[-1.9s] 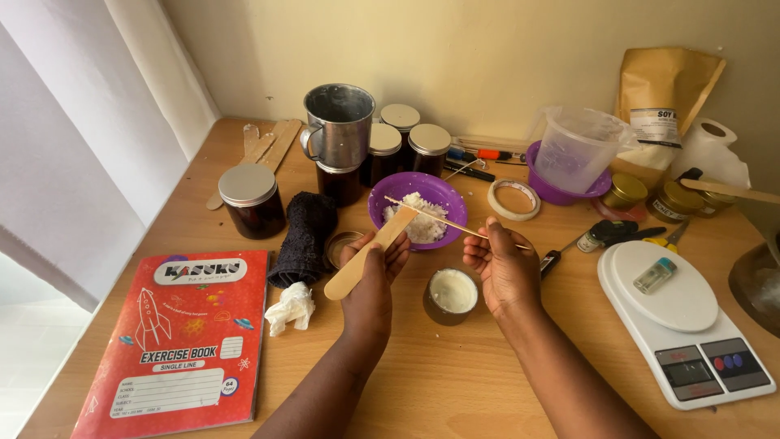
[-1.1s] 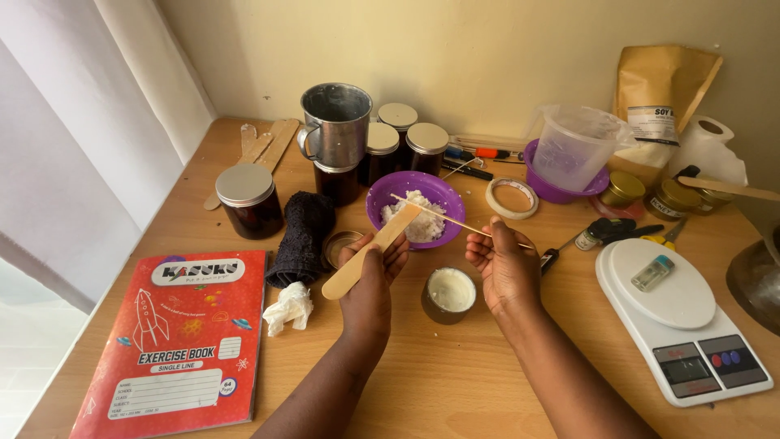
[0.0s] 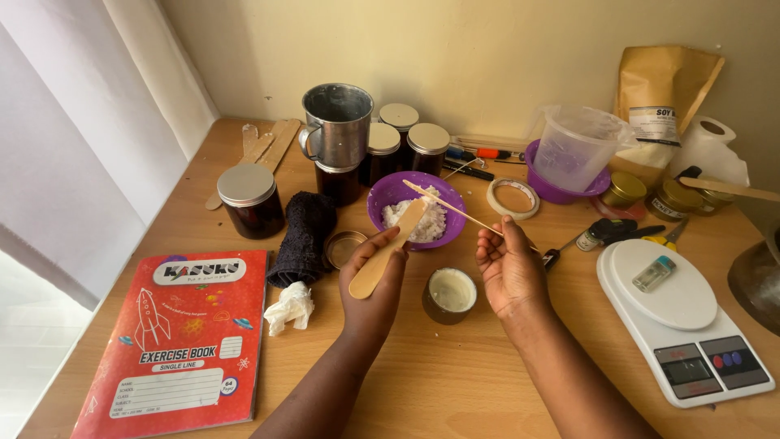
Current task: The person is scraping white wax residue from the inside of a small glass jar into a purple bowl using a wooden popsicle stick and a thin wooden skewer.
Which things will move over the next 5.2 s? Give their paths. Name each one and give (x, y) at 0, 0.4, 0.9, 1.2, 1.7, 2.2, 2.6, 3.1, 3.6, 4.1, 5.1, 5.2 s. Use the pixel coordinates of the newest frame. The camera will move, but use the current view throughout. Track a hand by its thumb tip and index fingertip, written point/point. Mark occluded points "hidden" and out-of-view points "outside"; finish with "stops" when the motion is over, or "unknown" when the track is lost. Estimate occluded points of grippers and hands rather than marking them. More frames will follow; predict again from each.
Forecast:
wide wooden popsicle stick: (388, 248) (386, 252) (382, 253) (383, 250) (395, 238) (395, 240) (384, 234) (386, 244) (391, 251) (371, 233) (357, 231) (352, 243)
wax-coated wooden popsicle stick: (467, 216) (456, 224) (461, 221) (473, 220) (454, 220) (464, 222) (484, 229) (464, 200) (452, 223) (489, 207) (465, 202) (456, 207)
left hand: (399, 251)/(395, 230) (402, 249)/(399, 229) (401, 255)/(394, 249) (400, 255)/(391, 250) (394, 234)/(402, 227) (399, 237)/(401, 229) (388, 232)/(389, 224) (396, 246)/(393, 225) (402, 250)/(402, 228) (379, 239)/(365, 217) (359, 228)/(361, 217) (362, 226)/(367, 225)
right hand: (504, 216)/(495, 227) (491, 217)/(481, 230) (496, 217)/(487, 229) (505, 214)/(495, 226) (485, 220)/(479, 218) (500, 222)/(492, 220) (521, 223)/(515, 222) (491, 216)/(484, 201) (472, 227)/(465, 226) (528, 209)/(518, 206) (478, 230)/(475, 215) (471, 237)/(468, 219)

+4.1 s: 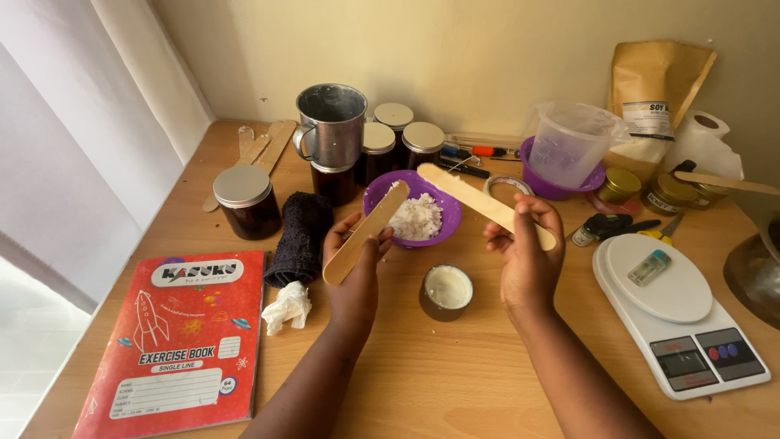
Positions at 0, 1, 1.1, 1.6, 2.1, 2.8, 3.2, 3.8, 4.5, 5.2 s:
wide wooden popsicle stick: (367, 232) (353, 231) (348, 242) (355, 234) (368, 244) (364, 225) (376, 235) (386, 242) (392, 242) (378, 233)
wax-coated wooden popsicle stick: (484, 204) (460, 200) (450, 205) (455, 218) (462, 205) (474, 200) (474, 201) (465, 211) (453, 210) (483, 214)
left hand: (375, 238)/(361, 216) (354, 227)/(356, 216) (357, 225)/(362, 224) (351, 243)/(356, 249) (366, 248)/(369, 244) (366, 233)/(356, 216) (384, 240)/(387, 241) (394, 248)/(397, 244) (391, 247)/(395, 247) (376, 241)/(379, 241)
right hand: (522, 205)/(513, 202) (472, 227)/(470, 212) (465, 234)/(462, 217) (467, 227)/(463, 220) (504, 205)/(497, 215) (539, 197)/(529, 203) (536, 200)/(526, 210) (517, 216)/(510, 212) (483, 218)/(495, 209) (525, 219)/(550, 203)

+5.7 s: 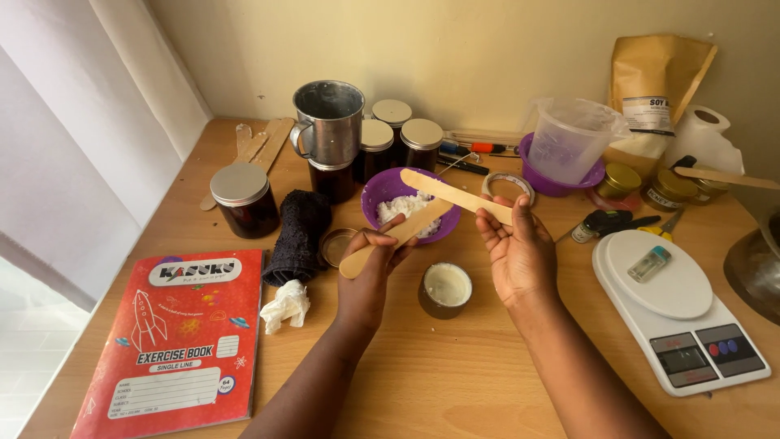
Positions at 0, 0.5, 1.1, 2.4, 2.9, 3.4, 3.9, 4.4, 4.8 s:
wide wooden popsicle stick: (395, 238) (370, 226) (359, 222) (378, 221) (362, 213) stops
wax-coated wooden popsicle stick: (464, 199) (471, 201) (483, 201) (519, 229) (526, 249) (529, 250) (491, 270) stops
left hand: (391, 244)/(393, 245) (368, 235)/(369, 234) (360, 232)/(342, 223) (390, 242)/(340, 243) (370, 247)/(327, 239) (447, 322)/(429, 254) (451, 312)/(438, 258) (466, 323)/(435, 254) (460, 321)/(441, 265)
right hand: (524, 197)/(500, 200) (528, 195)/(506, 202) (546, 196)/(535, 207) (604, 185)/(600, 195) (622, 196)/(599, 204) (641, 211)/(593, 210) (588, 233)/(550, 271) (604, 220)/(567, 269) (612, 220)/(564, 265)

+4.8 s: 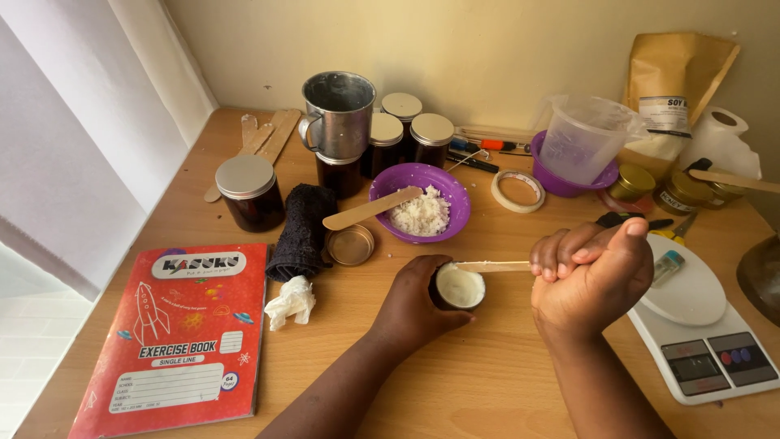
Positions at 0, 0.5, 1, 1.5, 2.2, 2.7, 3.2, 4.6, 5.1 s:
wax-coated wooden popsicle stick: (512, 266) (495, 272) (477, 271) (476, 260) (479, 246) (491, 252) (515, 239) (476, 256) (471, 255)
right hand: (641, 223)/(586, 267) (594, 233)/(556, 284) (546, 226)/(527, 278) (528, 199)/(515, 252) (507, 164)/(512, 207) (556, 160)/(537, 214) (608, 149)/(571, 183) (541, 212)/(517, 252) (528, 210)/(509, 250)

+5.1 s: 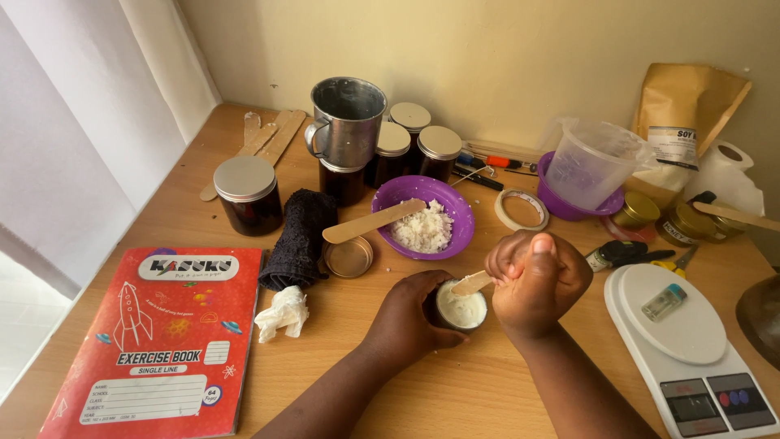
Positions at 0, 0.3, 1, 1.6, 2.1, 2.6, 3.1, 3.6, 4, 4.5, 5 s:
wax-coated wooden popsicle stick: (479, 280) (483, 275) (501, 279) (472, 288) (474, 283) (479, 283) (491, 282) (478, 285) (492, 274) (496, 275) (483, 284)
left hand: (465, 343)/(456, 296) (466, 343)/(456, 292) (462, 341)/(453, 273) (465, 344)/(461, 295) (464, 345)/(460, 297) (463, 341)/(459, 280) (466, 341)/(457, 283) (468, 344)/(459, 290) (468, 343)/(460, 291) (459, 344)/(447, 268) (465, 343)/(458, 292)
right hand: (543, 239)/(518, 278) (544, 223)/(524, 261) (563, 209)/(549, 259) (522, 258)/(502, 297) (528, 237)/(510, 277) (527, 208)/(525, 257) (555, 219)/(539, 268) (523, 240)/(508, 278) (554, 206)/(544, 242) (562, 204)/(552, 242) (549, 246)/(528, 284)

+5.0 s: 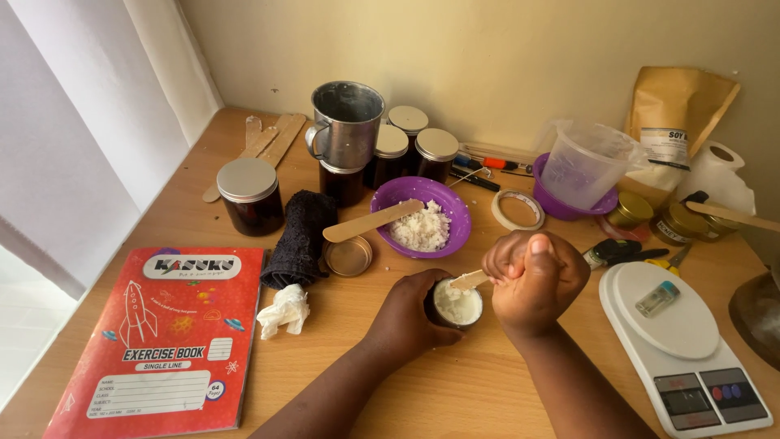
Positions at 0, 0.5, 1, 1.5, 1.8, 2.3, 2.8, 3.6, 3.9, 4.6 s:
wax-coated wooden popsicle stick: (477, 278) (475, 274) (451, 291) (469, 282) (461, 286) (474, 268) (472, 279) (466, 277) (463, 289) (474, 278)
left hand: (461, 339)/(455, 289) (461, 339)/(456, 292) (458, 336)/(453, 283) (456, 336)/(453, 278) (459, 338)/(455, 286) (460, 338)/(456, 283) (452, 340)/(445, 267) (456, 336)/(452, 281) (455, 335)/(453, 275) (456, 334)/(454, 282)
right hand: (538, 240)/(520, 278) (523, 223)/(511, 262) (465, 237)/(479, 281) (509, 227)/(500, 280) (486, 249)/(479, 295) (510, 198)/(505, 242) (512, 219)/(512, 261) (506, 226)/(498, 273) (502, 237)/(510, 277) (516, 233)/(506, 282)

